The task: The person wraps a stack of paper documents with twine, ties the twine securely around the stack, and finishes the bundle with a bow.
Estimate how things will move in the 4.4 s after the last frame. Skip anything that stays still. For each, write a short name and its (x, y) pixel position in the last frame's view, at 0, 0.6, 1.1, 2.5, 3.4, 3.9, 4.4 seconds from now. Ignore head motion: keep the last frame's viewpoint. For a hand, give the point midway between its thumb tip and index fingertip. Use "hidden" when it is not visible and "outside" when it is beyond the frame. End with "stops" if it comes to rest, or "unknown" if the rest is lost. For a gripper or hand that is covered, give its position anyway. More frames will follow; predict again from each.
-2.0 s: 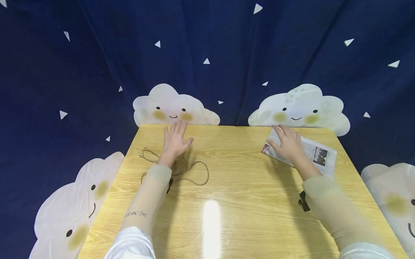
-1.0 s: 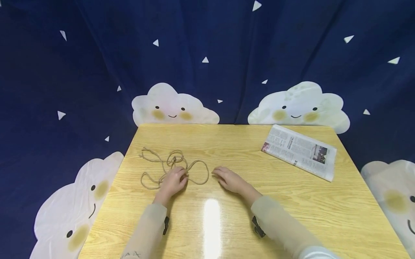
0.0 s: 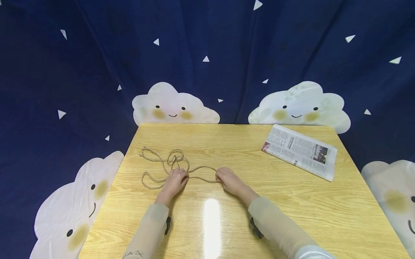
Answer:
length of tan twine: (189, 171) (190, 172) (197, 173) (223, 171) (226, 170) (227, 169) (232, 170)
left hand: (190, 178) (189, 179) (187, 177) (171, 158) (155, 156) (166, 159) (211, 164)
right hand: (219, 180) (227, 171) (247, 166) (308, 170) (311, 173) (290, 182) (275, 179)

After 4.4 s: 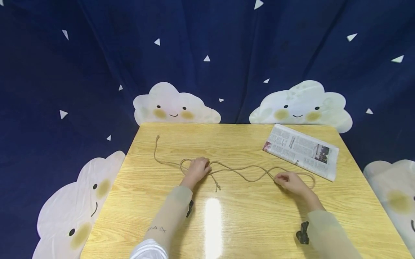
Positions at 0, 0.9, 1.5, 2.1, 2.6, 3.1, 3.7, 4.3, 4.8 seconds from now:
length of tan twine: (233, 170) (234, 173) (230, 171) (229, 172) (233, 180) (238, 184) (238, 182) stops
left hand: (212, 164) (200, 162) (191, 180) (192, 181) (190, 177) (181, 170) (194, 164) (202, 174) (198, 173)
right hand: (276, 179) (271, 182) (253, 178) (242, 171) (285, 174) (312, 190) (297, 171) (276, 176) (302, 177)

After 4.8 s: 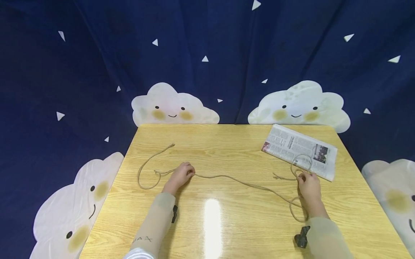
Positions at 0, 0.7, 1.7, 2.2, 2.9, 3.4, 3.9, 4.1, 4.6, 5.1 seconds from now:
length of tan twine: (238, 181) (239, 181) (240, 177) (240, 173) (241, 174) (242, 171) (246, 172) (246, 172) (246, 172) (246, 175)
left hand: (197, 174) (202, 176) (198, 172) (199, 169) (199, 169) (199, 169) (199, 168) (197, 167) (203, 167) (199, 168)
right hand: (301, 177) (288, 183) (294, 183) (295, 179) (304, 179) (305, 173) (330, 186) (329, 186) (292, 179) (283, 184)

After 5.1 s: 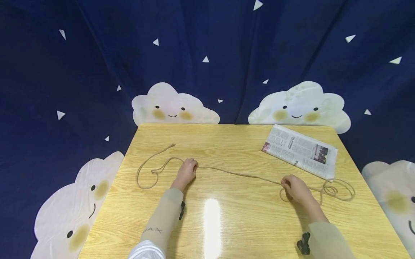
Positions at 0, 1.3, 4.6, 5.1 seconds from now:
length of tan twine: (246, 176) (246, 168) (262, 167) (262, 167)
folded newspaper stack: (302, 151) (302, 151) (273, 154) (269, 157)
left hand: (199, 167) (210, 165) (262, 158) (256, 160)
right hand: (283, 184) (293, 169) (295, 177) (304, 168)

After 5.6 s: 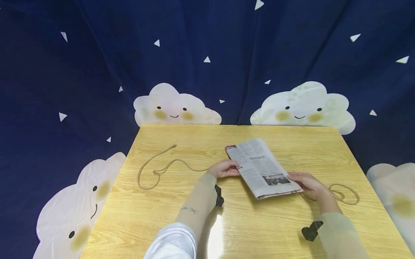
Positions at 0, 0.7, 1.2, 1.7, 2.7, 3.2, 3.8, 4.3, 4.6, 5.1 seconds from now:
length of tan twine: (202, 170) (202, 170) (202, 170) (202, 170) (202, 170) (259, 165) (259, 167) stops
folded newspaper stack: (261, 168) (247, 168) (235, 170) stops
left hand: (243, 165) (228, 166) (216, 167) (217, 168) (217, 170) (214, 168) (213, 169) (210, 168) (209, 166) (191, 162)

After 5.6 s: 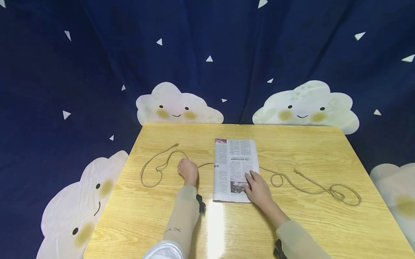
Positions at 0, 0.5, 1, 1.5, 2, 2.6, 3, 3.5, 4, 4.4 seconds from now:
length of tan twine: (261, 168) (260, 162) (258, 160) (258, 160) (258, 160) (258, 160) (258, 160) (258, 160) (241, 155) (242, 162)
left hand: (190, 163) (192, 149) (204, 135) (237, 143) (240, 158) (227, 153) (217, 154) (220, 159) stops

